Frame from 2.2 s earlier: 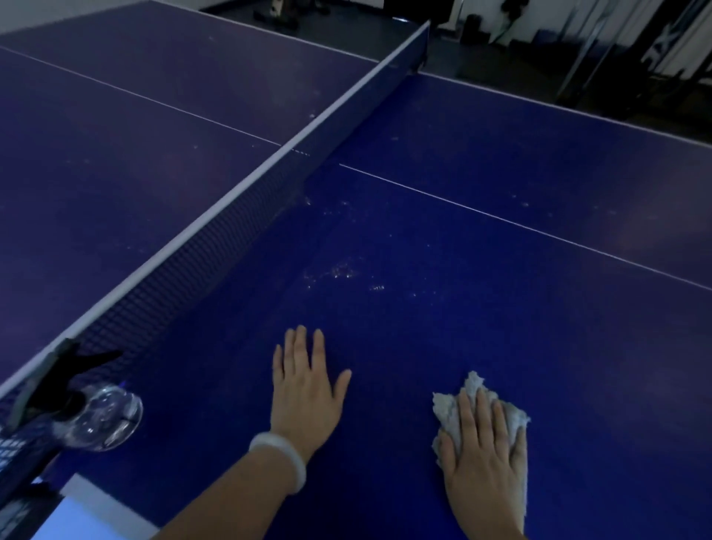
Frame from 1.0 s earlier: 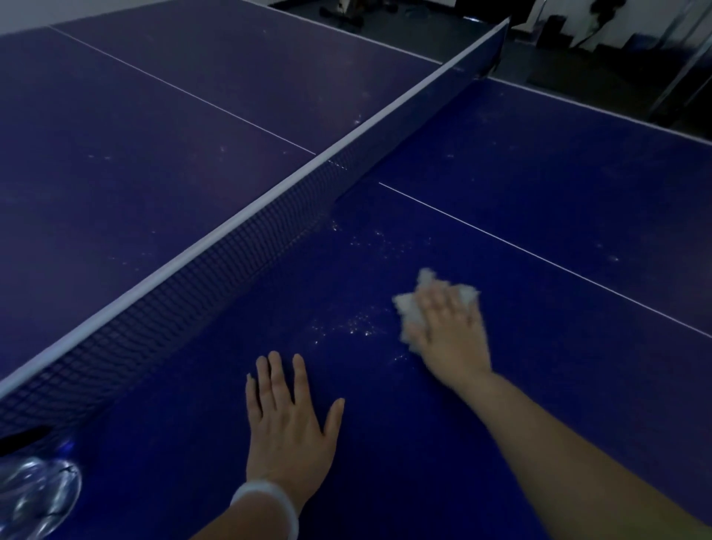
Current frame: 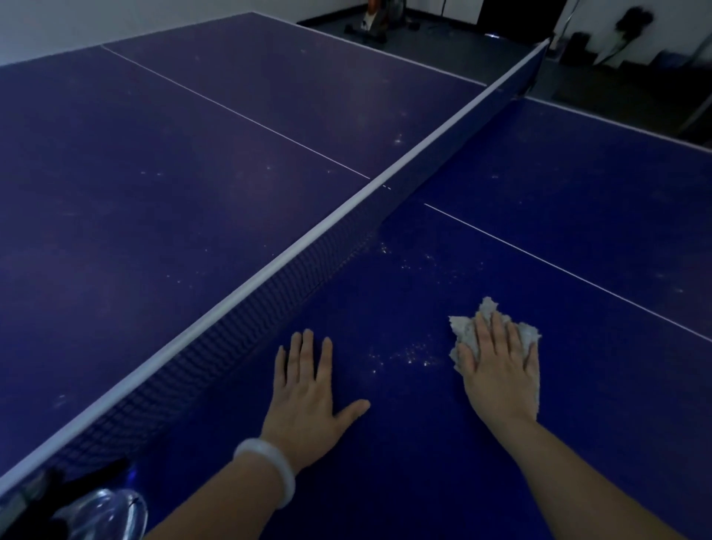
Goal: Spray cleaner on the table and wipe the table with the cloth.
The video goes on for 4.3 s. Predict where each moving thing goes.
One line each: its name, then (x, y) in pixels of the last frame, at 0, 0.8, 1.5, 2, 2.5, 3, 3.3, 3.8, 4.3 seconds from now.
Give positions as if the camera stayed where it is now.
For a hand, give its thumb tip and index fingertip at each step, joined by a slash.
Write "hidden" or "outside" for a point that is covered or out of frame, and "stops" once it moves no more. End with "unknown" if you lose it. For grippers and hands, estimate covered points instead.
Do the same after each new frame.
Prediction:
gray cleaning cloth: (495, 346) (487, 259) (469, 312) (515, 399) (480, 455) (436, 485) (390, 397) (380, 291) (441, 346)
left hand: (369, 395)/(324, 332) (366, 398)/(324, 353) (366, 395)/(326, 348) (365, 395)/(324, 340) (351, 384)/(322, 337) (284, 498)/(261, 436) (284, 498)/(262, 441) (286, 497)/(263, 437) (282, 499)/(260, 434)
right hand: (471, 345)/(488, 316) (464, 244)/(488, 238) (442, 314)/(463, 282) (476, 401)/(505, 366) (437, 443)/(474, 409) (406, 512)/(417, 453) (364, 411)/(374, 364) (351, 297)/(369, 269) (410, 355)/(429, 318)

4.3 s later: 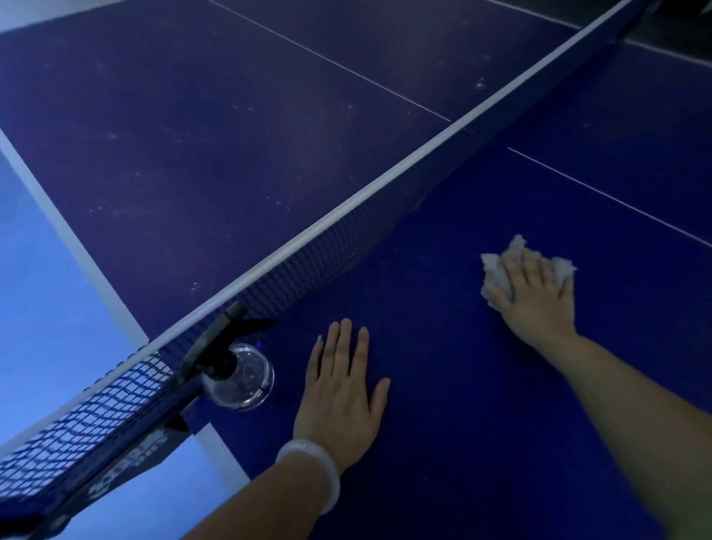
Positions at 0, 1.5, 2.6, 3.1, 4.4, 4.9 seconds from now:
gray cleaning cloth: (526, 276) outside (414, 402) (369, 284) (376, 370) (388, 399)
left hand: (384, 376)/(360, 329) (386, 381)/(360, 331) (321, 445)/(309, 393) (322, 443)/(310, 391) (290, 520)/(278, 424) (294, 523)/(281, 424)
right hand: (495, 281)/(514, 251) (602, 515)/(661, 505) (380, 426)/(399, 377) (336, 296)/(351, 260) (334, 375)/(362, 333) (341, 390)/(381, 353)

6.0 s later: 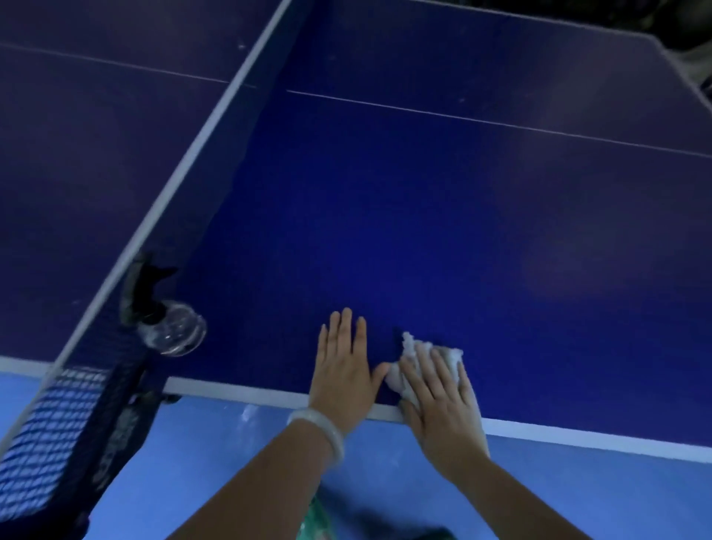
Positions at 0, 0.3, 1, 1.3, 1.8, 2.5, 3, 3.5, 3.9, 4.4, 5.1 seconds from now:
gray cleaning cloth: (428, 374) (592, 405) (602, 403) outside outside outside outside outside outside outside outside
left hand: (388, 358)/(358, 314) (441, 377)/(396, 320) (479, 351)/(435, 312) (614, 388)/(575, 331) (637, 403)/(584, 332) (685, 379)/(651, 333) outside outside outside outside outside
right hand: (409, 398)/(414, 360) (556, 403)/(586, 386) (577, 411)/(584, 385) (688, 436)/(695, 413) outside outside outside outside outside outside outside

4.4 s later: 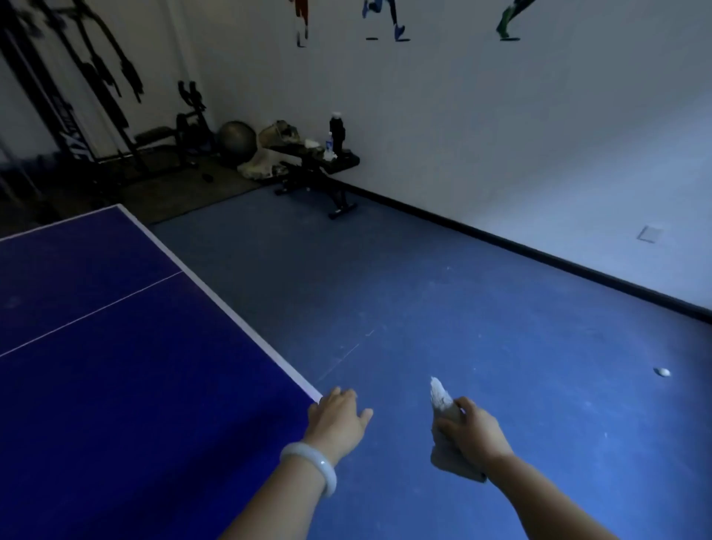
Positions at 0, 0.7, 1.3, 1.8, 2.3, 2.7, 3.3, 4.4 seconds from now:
gray cleaning cloth: (451, 434) (406, 268) (330, 233) (252, 225) (165, 229) (151, 263) (160, 273) (151, 268)
left hand: (368, 406)/(353, 400) (359, 273)/(350, 278) (301, 253)/(288, 259) (223, 258)/(211, 267) (179, 270)/(174, 281) (176, 279)/(171, 293) (147, 304)/(130, 322) (151, 306)/(138, 327)
right hand: (441, 421)/(450, 416) (401, 264)/(401, 261) (328, 230)/(328, 231) (245, 226)/(250, 222) (162, 229)/(167, 231) (152, 259)/(142, 267) (174, 277)/(154, 286) (165, 274)/(140, 278)

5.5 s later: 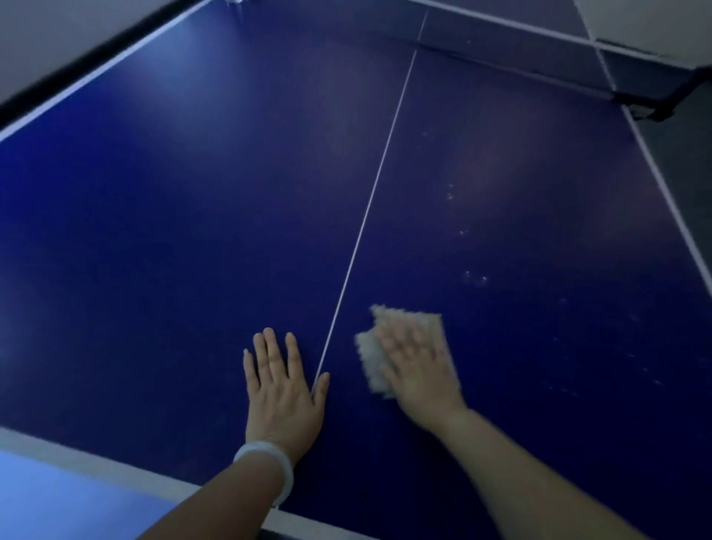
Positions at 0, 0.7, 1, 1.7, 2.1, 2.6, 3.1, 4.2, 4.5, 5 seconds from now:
gray cleaning cloth: (405, 351) (454, 295) (409, 366) (516, 490) (463, 515) outside (605, 539) (557, 405) (584, 433) (615, 384)
left hand: (323, 371)/(285, 336) (322, 369)/(283, 334) (322, 371)/(282, 336) (324, 373)/(283, 335) (317, 372)/(281, 333) (482, 446)/(443, 394) (485, 449)/(443, 393) (489, 447)/(450, 394) (486, 445)/(447, 395) (481, 443)/(443, 394)
right hand: (392, 361)/(389, 322) (430, 290)/(445, 268) (385, 381)/(390, 341) (483, 488)/(503, 451) (427, 521)/(446, 469) outside/(555, 506) outside/(574, 491) (538, 414)/(535, 371) (555, 430)/(563, 395) (584, 373)/(601, 351)

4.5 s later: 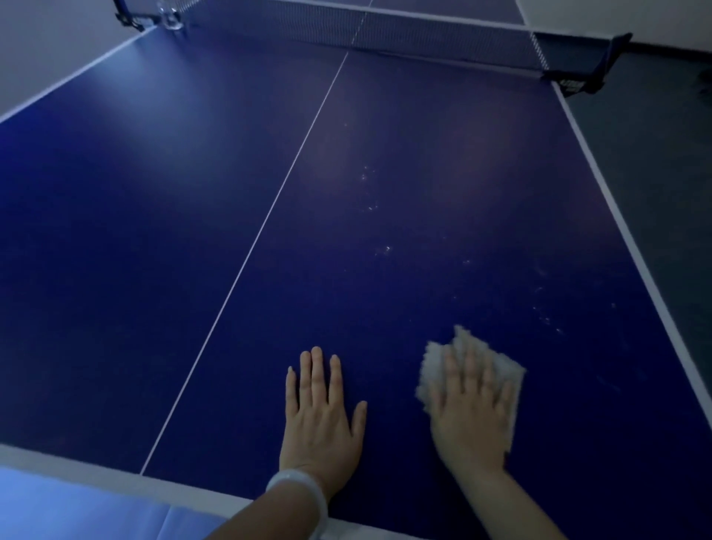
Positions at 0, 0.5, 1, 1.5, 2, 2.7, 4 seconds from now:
gray cleaning cloth: (471, 383) (512, 336) (565, 436) (565, 438) (700, 488) (665, 377) (525, 362)
left hand: (363, 401)/(332, 358) (360, 400)/(330, 358) (361, 402)/(329, 361) (434, 408)/(410, 359) (508, 416)/(447, 375) (509, 411)/(451, 373) (497, 412)/(443, 381)
right hand: (440, 382)/(455, 349) (480, 328)/(501, 305) (532, 438)/(554, 400) (529, 443)/(543, 395) (668, 503)/(653, 449) (632, 370)/(653, 341) (502, 377)/(494, 335)

